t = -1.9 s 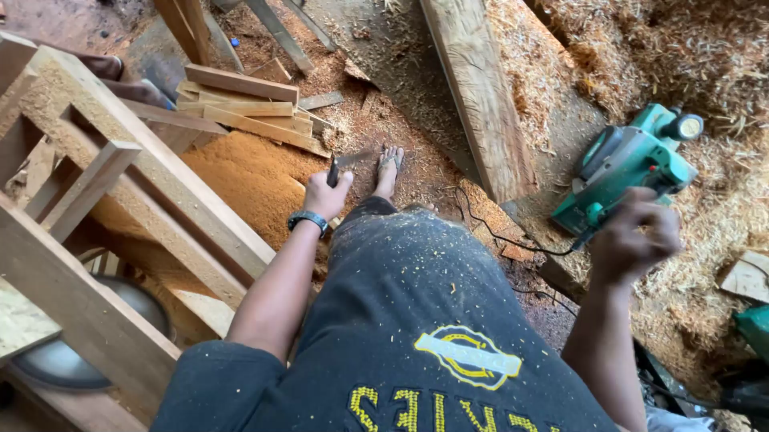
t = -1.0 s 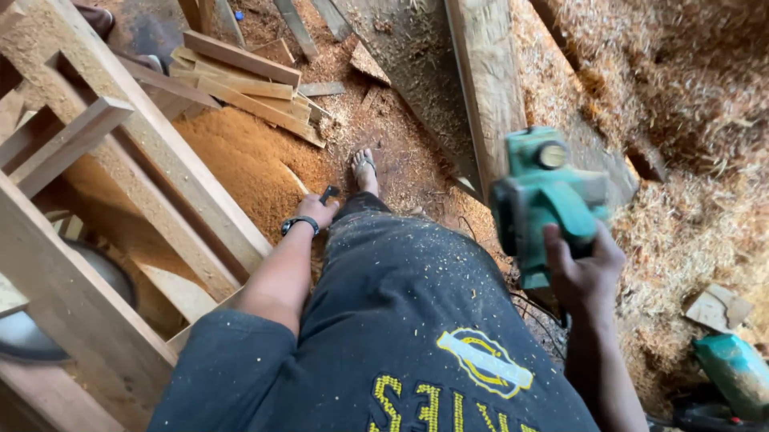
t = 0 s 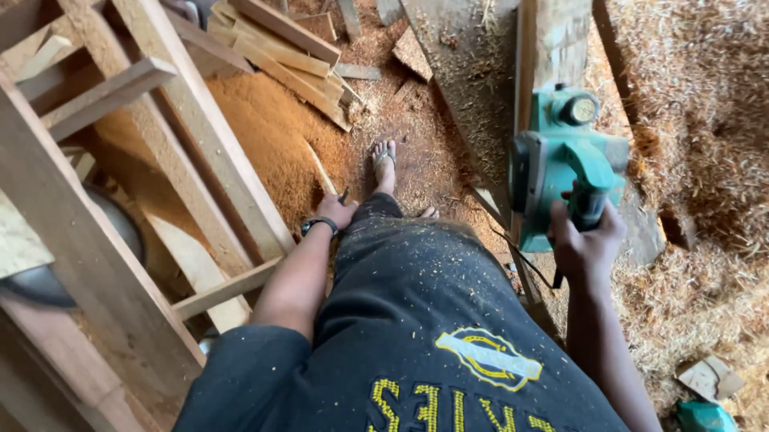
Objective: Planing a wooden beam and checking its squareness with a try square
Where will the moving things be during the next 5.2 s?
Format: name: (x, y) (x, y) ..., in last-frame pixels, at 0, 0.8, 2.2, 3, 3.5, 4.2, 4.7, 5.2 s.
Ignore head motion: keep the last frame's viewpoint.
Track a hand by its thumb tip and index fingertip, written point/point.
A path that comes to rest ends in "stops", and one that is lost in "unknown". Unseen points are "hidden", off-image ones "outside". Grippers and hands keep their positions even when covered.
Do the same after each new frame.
green electric planer: (567, 166) (565, 170) (571, 47) (547, 49) (564, 196) (549, 33) (565, 241) (570, 65)
try square with black handle: (344, 196) (358, 206) (364, 204) (361, 206) (357, 204) (356, 208) (373, 196) (360, 198)
left hand: (358, 202)/(352, 205) (372, 213)/(359, 216) (367, 217)/(358, 223) (368, 217)/(358, 226) (370, 212)/(358, 216) (364, 218)/(355, 224) (379, 206)/(366, 209) (367, 209)/(357, 216)
right hand: (558, 202)/(565, 193) (556, 208)/(560, 199) (596, 15)/(570, 53) (582, 7)/(563, 51) (579, 229)/(553, 230) outside/(561, 26) (578, 284)/(553, 282) (601, 53)/(566, 89)

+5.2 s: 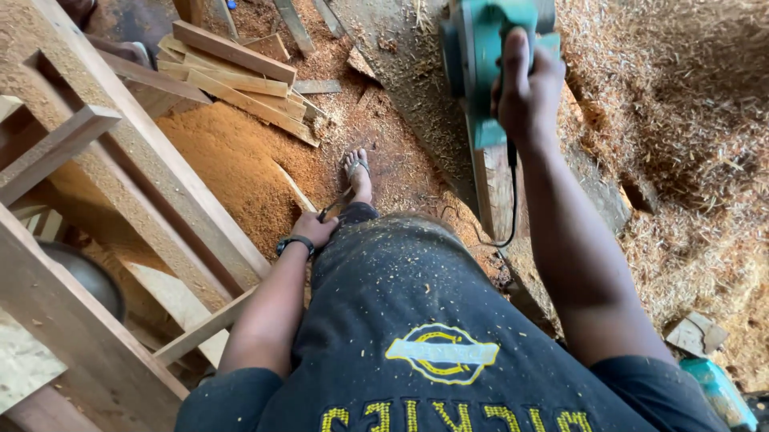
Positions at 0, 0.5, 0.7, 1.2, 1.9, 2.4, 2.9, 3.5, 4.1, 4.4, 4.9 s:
green electric planer: (495, 50) (484, 80) (514, 151) (518, 256) (488, 52) (479, 66) (520, 261) (508, 174) (470, 16) (471, 47) (521, 229)
try square with black handle: (329, 209) (325, 222) (332, 217) (349, 211) (320, 206) (312, 221) (337, 199) (324, 199) (307, 197) (309, 198) (334, 200)
left hand: (338, 220)/(329, 228) (333, 233)/(323, 242) (341, 228)/(327, 231) (357, 221)/(346, 220) (326, 220)/(324, 224) (322, 235)/(314, 228) (342, 215)/(336, 206) (334, 211)/(329, 205) (323, 216)/(315, 217) (322, 218)/(316, 216) (343, 212)/(338, 207)
right hand: (520, 34)/(499, 74) (504, 17)/(488, 59) (525, 163)/(508, 192) (534, 305)/(519, 311) (517, 40)/(500, 80) (506, 23)/(492, 67) (532, 308)/(519, 321) (525, 201)/(506, 215) outside/(489, 23) (492, 17)/(484, 54) (530, 265)/(526, 283)

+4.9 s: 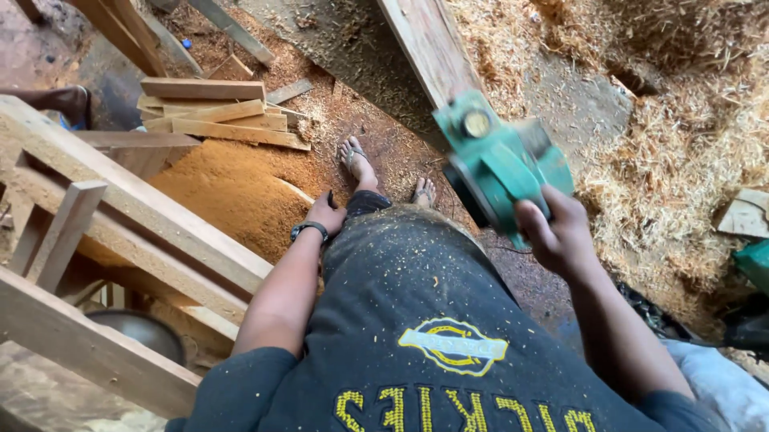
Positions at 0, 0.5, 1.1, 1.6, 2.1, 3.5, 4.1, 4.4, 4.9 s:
green electric planer: (502, 168) (520, 150) outside (518, 149) (500, 111) (523, 180) outside outside (447, 45)
try square with black handle: (330, 198) (336, 187) (311, 224) (326, 195) (334, 182) (334, 179) (309, 210) (302, 218) (311, 209)
left hand: (343, 207)/(337, 203) (345, 203)/(341, 201) (330, 232)/(323, 232) (342, 203)/(338, 203) (343, 198)/(339, 196) (346, 195)/(339, 188) (323, 216)/(319, 216) (315, 224)/(308, 228) (323, 218)/(319, 217)
right hand: (522, 202)/(526, 223) (553, 178)/(540, 204) outside (543, 187)/(537, 211) (530, 132)/(516, 165) (554, 219)/(542, 238) outside/(451, 33) outside (466, 55)/(463, 99)

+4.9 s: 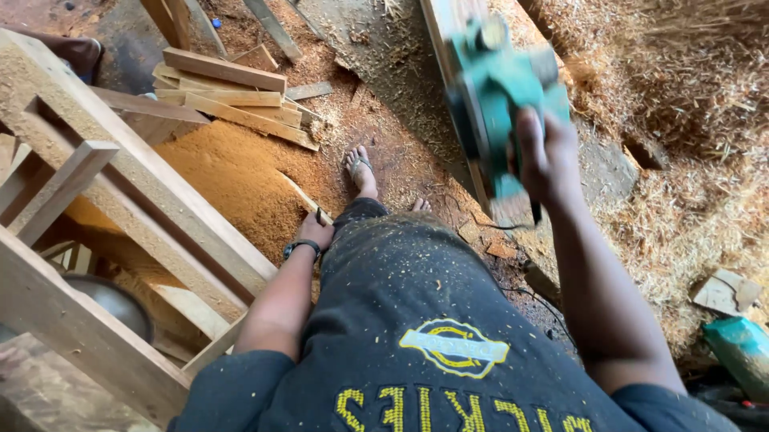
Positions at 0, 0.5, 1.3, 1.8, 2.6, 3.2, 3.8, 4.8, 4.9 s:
green electric planer: (505, 98) (525, 175) (460, 12) (510, 115) (527, 192) (469, 23) (462, 42) (491, 142) (478, 103)
try square with black handle: (320, 215) (339, 187) (309, 220) (330, 210) (335, 195) (310, 214) (311, 225) (320, 201) (313, 206)
left hand: (331, 225)/(325, 224) (349, 205)/(340, 192) (324, 226)/(317, 226) (342, 221)/(335, 218) (345, 208)/(340, 202) (320, 215)/(316, 217) (324, 232)/(317, 233) (330, 209)/(325, 208) (325, 210)/(320, 210)
right hand: (521, 112)/(507, 148) (548, 204)/(531, 229) outside/(480, 3) (530, 121)/(514, 155) (549, 225)/(531, 242) outside/(491, 50) outside/(474, 12) (516, 171)/(503, 195) (509, 122)/(494, 153)

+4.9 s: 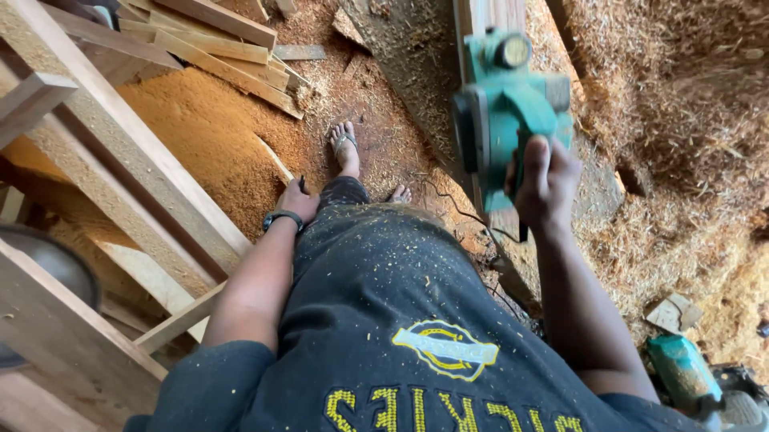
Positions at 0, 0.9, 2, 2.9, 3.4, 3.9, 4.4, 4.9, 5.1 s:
green electric planer: (512, 114) (529, 91) (534, 40) (622, 198) (613, 216) stops
wooden beam: (487, 18) (487, 18) (487, 18) (487, 18) (487, 18) (563, 56) outside outside outside
try square with black handle: (302, 185) (301, 194) (289, 199) (204, 77) outside outside outside outside outside
left hand: (314, 191)/(308, 190) (315, 203)/(305, 203) (303, 207)/(294, 207) (248, 124)/(232, 109) outside outside outside outside (472, 4)/outside
right hand: (544, 141)/(517, 168) (558, 87)/(542, 126) (568, 27)/(540, 69) (631, 206)/(633, 211) (643, 244)/(694, 247) (492, 222)/(538, 214) (461, 140)/(593, 87) (463, 123)/(595, 69) (471, 116)/(606, 66)

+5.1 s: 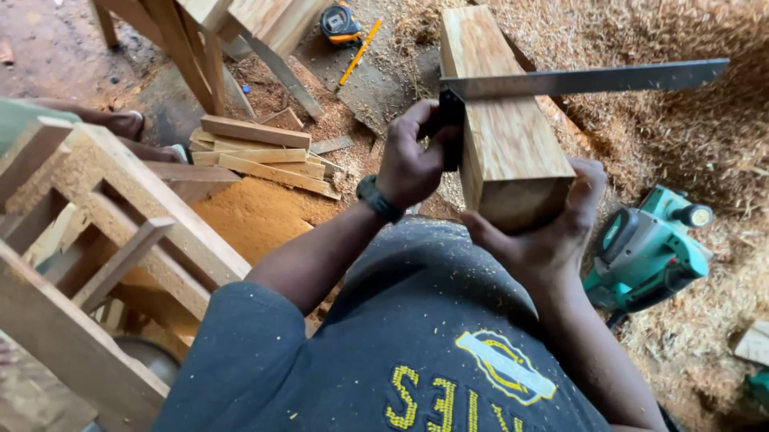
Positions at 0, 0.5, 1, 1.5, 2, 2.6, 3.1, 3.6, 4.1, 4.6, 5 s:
green electric planer: (646, 254) (646, 254) (646, 254) (646, 254) (646, 254) (646, 254) (651, 264) (568, 295) (512, 188) (487, 133) (551, 291)
wooden beam: (502, 120) (508, 130) (507, 125) (508, 126) (510, 131) (509, 174) stops
try square with black handle: (523, 85) (557, 172) (366, 127) (356, 137) (345, 171) (359, 226) (370, 261) (367, 257) (341, 250) (338, 244) (357, 251)
left hand: (451, 130)/(456, 122) (474, 213)/(477, 207) (359, 195)/(354, 191) (359, 195)/(354, 191) (367, 215)/(364, 209) (365, 248)/(355, 257) (374, 272)/(362, 280) (371, 267)/(359, 271) (348, 264)/(338, 268) (346, 258)/(338, 271) (363, 262)/(350, 266)
right hand: (467, 216)/(565, 165) (485, 229)/(564, 195) (479, 225)/(565, 173) (480, 223)/(562, 178) (488, 219)/(575, 185) (539, 292)/(580, 264) (663, 268)/(662, 286) (572, 335)/(592, 349) (504, 194)/(519, 199) (507, 119)/(499, 147) (584, 341)/(568, 356)

